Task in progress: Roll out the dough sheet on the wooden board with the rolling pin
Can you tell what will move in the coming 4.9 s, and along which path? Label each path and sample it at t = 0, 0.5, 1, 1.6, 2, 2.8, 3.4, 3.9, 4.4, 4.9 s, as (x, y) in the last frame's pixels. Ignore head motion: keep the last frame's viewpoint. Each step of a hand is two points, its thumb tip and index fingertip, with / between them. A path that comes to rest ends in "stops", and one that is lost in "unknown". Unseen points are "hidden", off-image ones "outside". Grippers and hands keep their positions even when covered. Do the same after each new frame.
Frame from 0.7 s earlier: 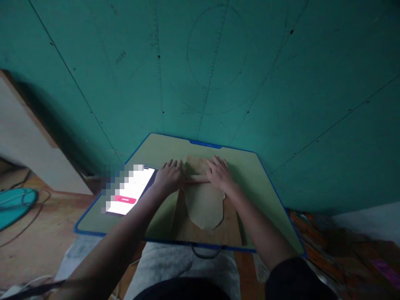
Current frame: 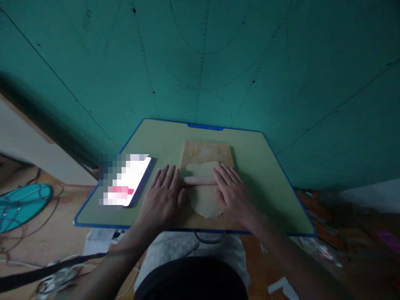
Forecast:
wooden rolling pin: (195, 181) (193, 178) (196, 175) (197, 175) (193, 188) (182, 223) (174, 227) (163, 215) (164, 224) (164, 213)
left hand: (184, 186)/(180, 169) (182, 179)/(180, 164) (188, 163)/(186, 157) (190, 161)/(188, 156) (183, 188)/(175, 187) unknown
right hand: (215, 184)/(211, 168) (207, 195)/(206, 174) (204, 188)/(206, 166) (208, 183)/(205, 169) (211, 178)/(208, 170) (191, 186)/(184, 170) (194, 196)/(186, 177) (167, 167)/(158, 155) (171, 201)/(163, 179) (164, 182)/(155, 172)

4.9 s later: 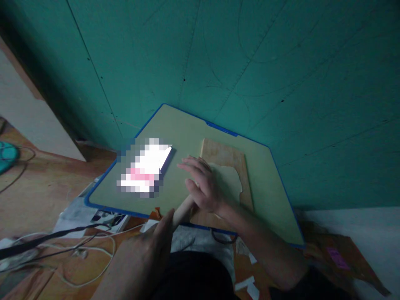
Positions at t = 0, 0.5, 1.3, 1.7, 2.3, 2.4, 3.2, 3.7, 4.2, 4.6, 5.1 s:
wooden rolling pin: (184, 208) (167, 195) (214, 211) (218, 205) (221, 174) (221, 173) (223, 177) (225, 170) (226, 188) (225, 163) (223, 176)
left hand: (158, 235)/(176, 211) (144, 241)/(153, 214) (179, 242)/(189, 222) (206, 210)/(217, 202) (221, 154)/(214, 149) (221, 154)/(214, 150) (223, 157)/(217, 153) (224, 146)/(219, 146) (220, 186)/(217, 173) (225, 142)/(217, 142) (221, 169)/(213, 160)
right hand: (190, 177)/(179, 164) (228, 171)/(225, 164) (263, 185)/(257, 180) (246, 190)/(239, 178) (240, 156)/(235, 151) (241, 156)/(235, 152) (239, 168)/(236, 163) (240, 157)/(238, 155) (233, 196)/(235, 179) (239, 149)/(237, 152) (232, 175)/(233, 165)

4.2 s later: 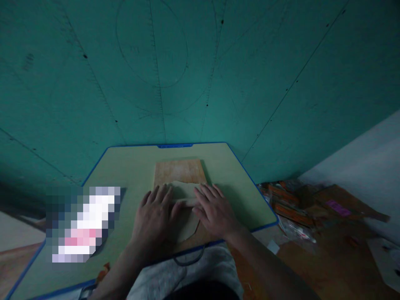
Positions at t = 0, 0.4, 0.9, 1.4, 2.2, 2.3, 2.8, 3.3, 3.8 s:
wooden rolling pin: (185, 203) (184, 178) (182, 192) (181, 177) (179, 192) (179, 192) (203, 204) (206, 191) (210, 197)
left hand: (177, 205)/(175, 193) (173, 160)/(170, 162) (176, 187)/(169, 181) (172, 165)/(168, 166) (163, 201)/(167, 190) (165, 200)/(170, 194) (192, 197)/(189, 191) (199, 179)/(198, 176) (205, 186)/(204, 178)
right hand: (192, 209)/(193, 190) (191, 160)/(193, 162) (188, 188)/(190, 176) unknown

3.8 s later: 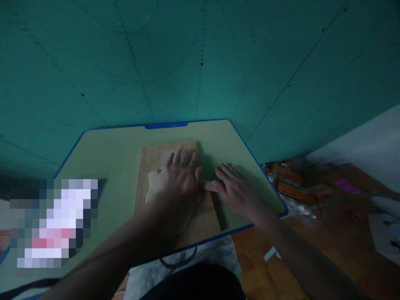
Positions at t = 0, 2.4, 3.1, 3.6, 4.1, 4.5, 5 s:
wooden rolling pin: (206, 185) (198, 188) (196, 187) (177, 196) (175, 196) (182, 219) (184, 208)
right hand: (212, 181)/(212, 169) (213, 193)/(214, 186) (213, 193)/(214, 186) (194, 188)/(194, 182) unknown

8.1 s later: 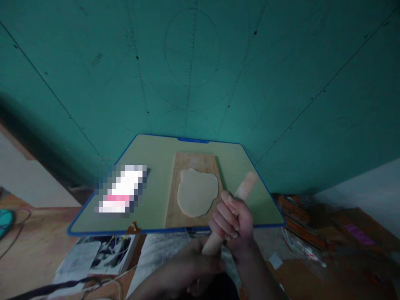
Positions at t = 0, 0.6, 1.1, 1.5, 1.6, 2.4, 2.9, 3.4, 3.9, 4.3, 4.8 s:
wooden rolling pin: (228, 215) (194, 221) (179, 202) (202, 221) (206, 225) (203, 228) (190, 229) (196, 238) (187, 238) (180, 235) (195, 236)
left hand: (226, 266)/(222, 254) (177, 238)/(170, 240) (162, 213)/(159, 217) (180, 257)/(185, 240) (190, 264)/(196, 241) (202, 281)/(202, 249) (189, 259)/(193, 272) (196, 281)/(199, 295) (200, 270)/(201, 273) (192, 259)/(195, 268) (209, 262)/(210, 269)
right hand: (228, 198)/(234, 213) (248, 176)/(252, 188) (187, 174)/(190, 176) (196, 176)/(194, 177) (202, 181)/(198, 180) (190, 191)/(180, 185) (184, 179)/(176, 175) (191, 204)/(181, 189) (179, 201)/(168, 188) (166, 199)/(157, 185) (183, 197)/(175, 184)

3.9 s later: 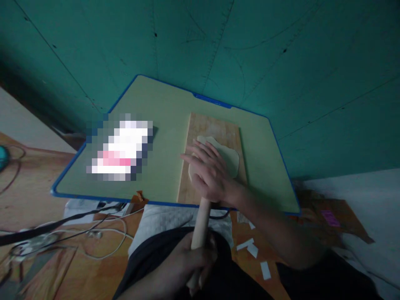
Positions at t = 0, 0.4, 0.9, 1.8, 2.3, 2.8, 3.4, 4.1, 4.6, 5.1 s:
wooden rolling pin: (202, 218) (195, 215) (212, 217) (185, 213) (199, 204) (132, 197) (147, 192) (156, 183) (161, 178) (162, 163)
flat dough sheet: (212, 163) (212, 163) (212, 163) (212, 163) (212, 163) (209, 167) (217, 176) (218, 169) (213, 169) (214, 170)
left hand: (216, 254)/(214, 251) (209, 243)/(208, 247) (229, 248)/(226, 252) (195, 236)/(193, 242) (200, 248)/(193, 235) (159, 223)/(146, 214) (173, 227)/(158, 218) unknown
right hand: (193, 175)/(180, 157) (177, 170)/(166, 151) (198, 170)/(187, 153) (158, 164)/(153, 143) (225, 151)/(221, 138) (225, 152)/(224, 155) (222, 177)/(221, 163) (175, 161)/(184, 142) (215, 164)/(216, 149) (231, 164)/(228, 149)

